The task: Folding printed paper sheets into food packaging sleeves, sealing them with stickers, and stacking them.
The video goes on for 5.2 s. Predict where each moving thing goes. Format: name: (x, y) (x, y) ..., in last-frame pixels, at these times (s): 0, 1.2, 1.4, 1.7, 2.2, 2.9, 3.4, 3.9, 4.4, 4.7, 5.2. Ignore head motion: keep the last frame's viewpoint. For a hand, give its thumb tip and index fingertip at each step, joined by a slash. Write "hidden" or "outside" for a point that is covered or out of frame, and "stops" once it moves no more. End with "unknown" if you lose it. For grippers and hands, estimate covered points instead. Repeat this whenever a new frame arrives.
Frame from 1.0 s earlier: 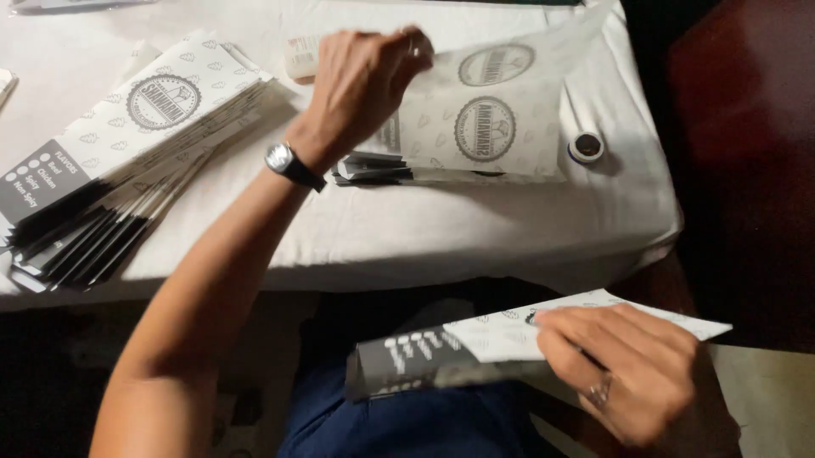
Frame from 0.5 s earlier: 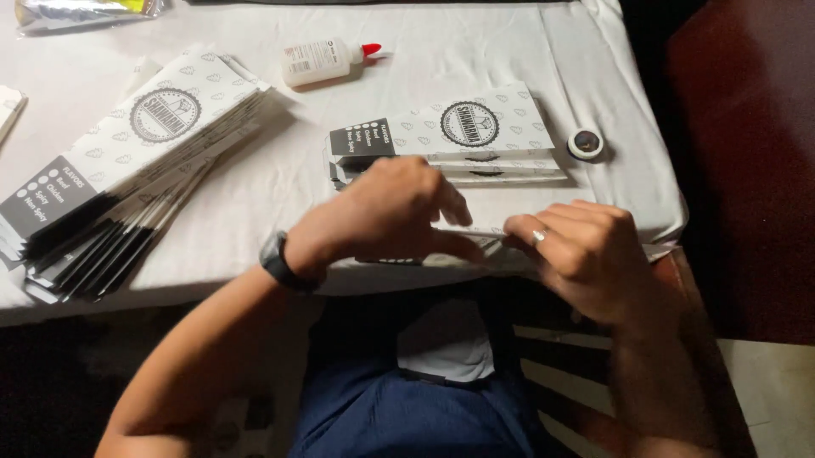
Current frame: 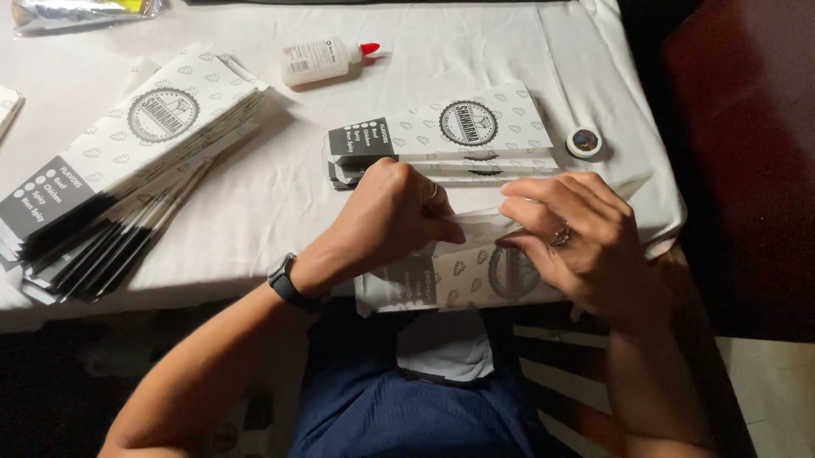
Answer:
printed shawarma paper sleeve: (490, 248) (486, 94) (466, 92) (404, 129) (404, 129) hidden hidden hidden hidden hidden hidden
printed shawarma paper sleeve: hidden (200, 159) (171, 205) (312, 235) (388, 250) (485, 98) (480, 133) hidden hidden hidden hidden
printed shawarma paper sleeve: (471, 274) (202, 179) (173, 218) (297, 271) (390, 266) (506, 369) (524, 218) (470, 145) (468, 133) (463, 126) (477, 125)
left hand: (457, 237)/(442, 228) (40, 191)/(15, 170) (46, 225)/(22, 228) (199, 260)/(182, 237) (373, 233)/(359, 230) (420, 26)/(411, 30) (404, 148)/(406, 142) (298, 86)/(335, 71) (403, 180)/(396, 133) (403, 180)/(405, 116) (402, 163)/(405, 119)
right hand: (501, 232)/(505, 211) (556, 4)/(574, 5) (512, 46)/(490, 70) (466, 124)/(452, 109) (418, 233)/(421, 223) (610, 393)/(577, 391) (640, 208)/(609, 201) (496, 113)/(480, 119) (485, 204)/(470, 120) (485, 185)/(472, 91) (412, 206)/(416, 179)

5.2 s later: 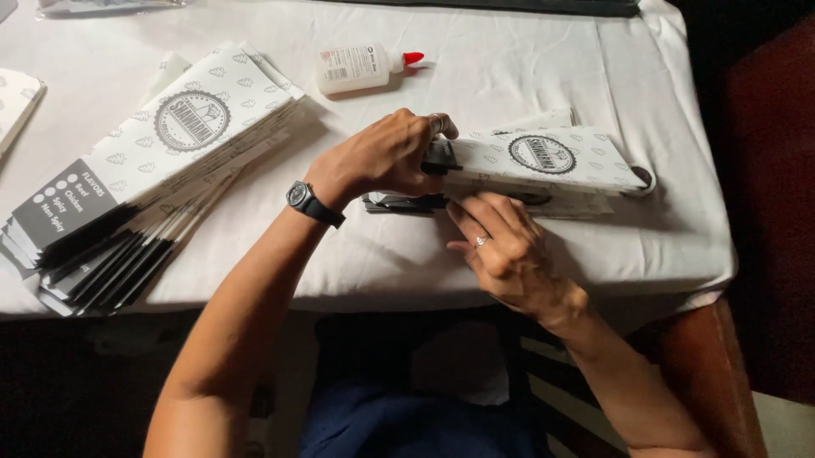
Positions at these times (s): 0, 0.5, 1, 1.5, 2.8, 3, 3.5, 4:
printed shawarma paper sleeve: (522, 156) (519, 158) (518, 162) (512, 162) (503, 170) (495, 172) (484, 176) (490, 184)
left hand: (437, 190)/(443, 141) (445, 206)/(454, 150) (448, 207)/(456, 156) (449, 206)/(470, 164) (465, 180)/(467, 133) (451, 190)/(456, 140) (412, 191)/(383, 135) (403, 223)/(399, 131)
right hand: (448, 244)/(454, 214) (440, 262)/(451, 209) (479, 243)/(494, 201) (644, 182)/(646, 177) (465, 202)/(464, 146) (462, 207)/(468, 152) (515, 202)/(553, 141) (528, 237)/(536, 135)

